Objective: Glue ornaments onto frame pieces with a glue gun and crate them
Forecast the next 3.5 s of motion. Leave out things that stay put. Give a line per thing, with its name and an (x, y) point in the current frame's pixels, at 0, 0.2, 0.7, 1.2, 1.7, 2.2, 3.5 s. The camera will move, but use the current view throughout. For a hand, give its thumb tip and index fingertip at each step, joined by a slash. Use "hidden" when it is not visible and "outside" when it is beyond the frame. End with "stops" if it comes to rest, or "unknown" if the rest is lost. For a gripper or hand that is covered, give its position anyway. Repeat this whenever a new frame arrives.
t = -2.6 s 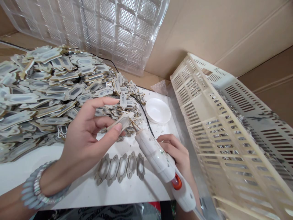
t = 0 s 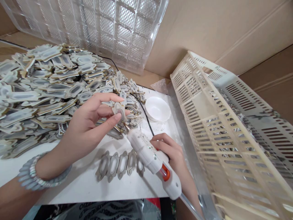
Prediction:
white hot glue gun: (151, 156) (152, 157) (163, 143) (169, 137) (174, 131) (175, 134) (157, 156)
grey ornate frame piece: (117, 110) (117, 110) (110, 101) hidden hidden hidden hidden
grey ornate frame piece: (103, 166) (103, 166) (103, 166) (103, 166) (103, 166) (103, 167) (127, 124)
left hand: (121, 116)/(121, 101) (121, 115)/(120, 100) (111, 103)/(108, 83) unknown
right hand: (152, 149)/(145, 153) (153, 149)/(146, 153) (157, 143)/(155, 142) (160, 137)/(160, 136) (164, 134)/(163, 135) (162, 136)/(162, 134) (155, 146)/(148, 146)

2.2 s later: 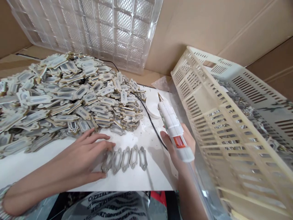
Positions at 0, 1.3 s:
white hot glue gun: (174, 128) (157, 149)
grey ornate frame piece: (108, 160) (127, 118)
left hand: (101, 168)/(111, 150) (130, 125)/(130, 103)
right hand: (162, 131)/(161, 129) (154, 140)/(148, 140)

